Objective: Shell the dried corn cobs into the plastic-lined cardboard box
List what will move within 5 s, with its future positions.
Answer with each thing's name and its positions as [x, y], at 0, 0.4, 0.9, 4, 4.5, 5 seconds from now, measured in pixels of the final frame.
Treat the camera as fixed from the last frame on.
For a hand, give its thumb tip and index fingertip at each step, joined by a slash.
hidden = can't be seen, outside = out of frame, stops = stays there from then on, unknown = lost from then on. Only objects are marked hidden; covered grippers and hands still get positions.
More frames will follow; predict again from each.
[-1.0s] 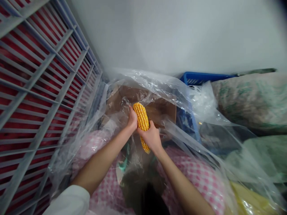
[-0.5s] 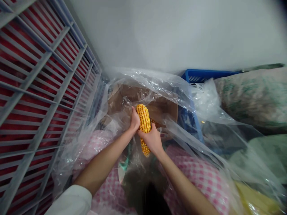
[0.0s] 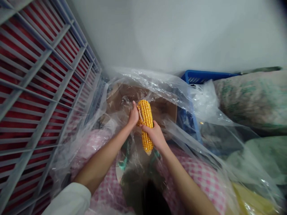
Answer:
yellow dried corn cob: [146, 126] [149, 124] [150, 121] [142, 128] [152, 125] [154, 125]
right hand: [141, 126]/[146, 124] [144, 123]/[148, 124] [146, 119]/[150, 120] [139, 131]/[145, 128] [147, 125]/[150, 124] [149, 124]/[153, 124]

